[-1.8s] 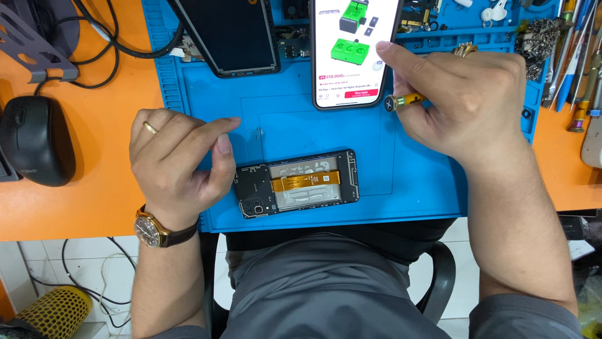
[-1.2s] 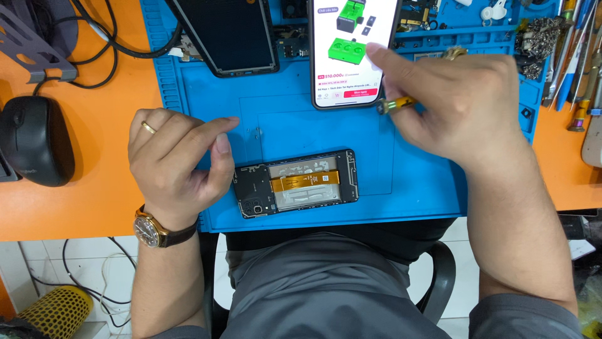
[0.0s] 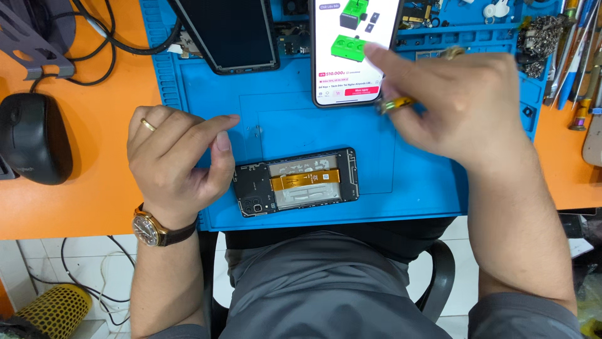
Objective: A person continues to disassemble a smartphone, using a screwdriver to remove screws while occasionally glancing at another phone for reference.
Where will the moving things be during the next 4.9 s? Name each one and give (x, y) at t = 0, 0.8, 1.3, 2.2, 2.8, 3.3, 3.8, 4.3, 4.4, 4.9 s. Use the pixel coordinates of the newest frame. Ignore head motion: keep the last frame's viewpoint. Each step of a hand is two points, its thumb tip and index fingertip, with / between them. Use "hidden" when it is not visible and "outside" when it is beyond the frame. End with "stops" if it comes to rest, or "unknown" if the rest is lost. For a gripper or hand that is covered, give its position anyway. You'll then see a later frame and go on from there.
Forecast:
gold precision screwdriver: (399, 104) (404, 99) (400, 106) (402, 101) (399, 100) (406, 90) (398, 105) (402, 98) (403, 97) (409, 90)
right hand: (391, 88)/(378, 55) (404, 83)/(381, 47) (414, 92)/(376, 51) (410, 84)/(381, 44) (404, 83)/(380, 46) (398, 72)/(398, 15) (405, 85)/(374, 51) (393, 78)/(382, 39) (392, 78)/(384, 37) (396, 69)/(395, 24)

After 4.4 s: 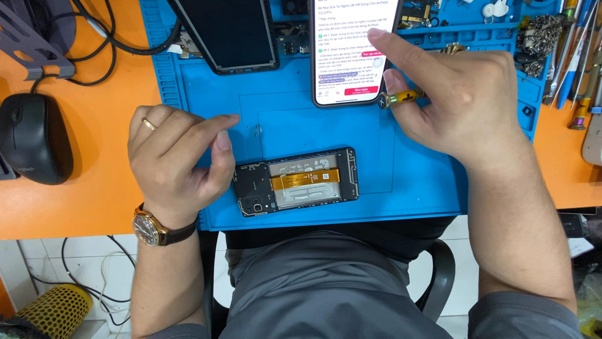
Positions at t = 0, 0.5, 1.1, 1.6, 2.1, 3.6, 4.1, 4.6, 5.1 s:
gold precision screwdriver: (403, 97) (408, 90) (414, 92) (414, 92) (401, 109) stops
left hand: (222, 129)/(235, 122) (222, 129)/(235, 122) (221, 130)/(235, 123) (222, 129)/(235, 121) (222, 129)/(235, 122) (223, 129)/(236, 122) (221, 130)/(236, 123) (213, 146)/(228, 133) (211, 142)/(229, 132)
right hand: (391, 78)/(383, 38) (395, 69)/(394, 24) (400, 71)/(401, 29) (406, 66)/(400, 29) (420, 93)/(375, 59) (415, 91)/(377, 58) stops

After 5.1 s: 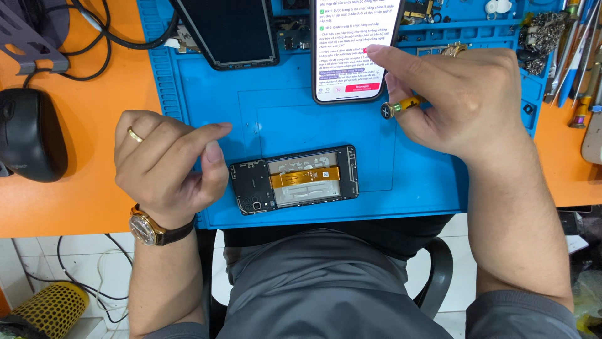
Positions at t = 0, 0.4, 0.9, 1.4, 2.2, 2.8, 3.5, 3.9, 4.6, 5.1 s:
gold precision screwdriver: (403, 106) (402, 106) (404, 95) (409, 91) (400, 104) (396, 108) (397, 107) (413, 87) (404, 92) (403, 92)
left hand: (209, 140)/(227, 129) (211, 138)/(229, 129) (213, 138)/(229, 129) (213, 137)/(229, 128) (217, 137)/(231, 127) (227, 126)/(239, 122) stops
right hand: (417, 88)/(378, 55) (417, 88)/(379, 55) (386, 85)/(385, 42) (395, 74)/(394, 29) (417, 86)/(375, 52) (412, 89)/(369, 63) (412, 86)/(369, 57) (401, 65)/(404, 15) (390, 77)/(387, 32) (392, 75)/(386, 31)

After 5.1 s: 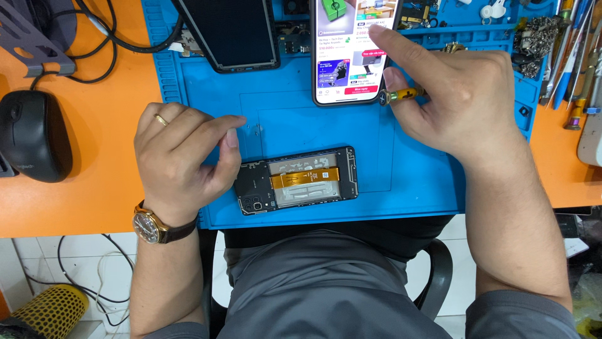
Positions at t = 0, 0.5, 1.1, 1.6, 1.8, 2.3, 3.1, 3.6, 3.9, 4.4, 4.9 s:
gold precision screwdriver: (403, 94) (402, 94) (402, 94) (401, 94) (400, 96) (396, 102) (396, 105) (397, 106) (397, 107) (409, 101) (428, 92)
right hand: (391, 77)/(385, 35) (389, 79)/(386, 36) (398, 75)/(383, 37) (395, 76)/(384, 34) (403, 83)/(386, 37) (395, 82)/(378, 45) (403, 85)/(374, 52) (412, 91)/(374, 54) (411, 91)/(372, 55) (395, 67)/(392, 22) (403, 70)/(406, 26)

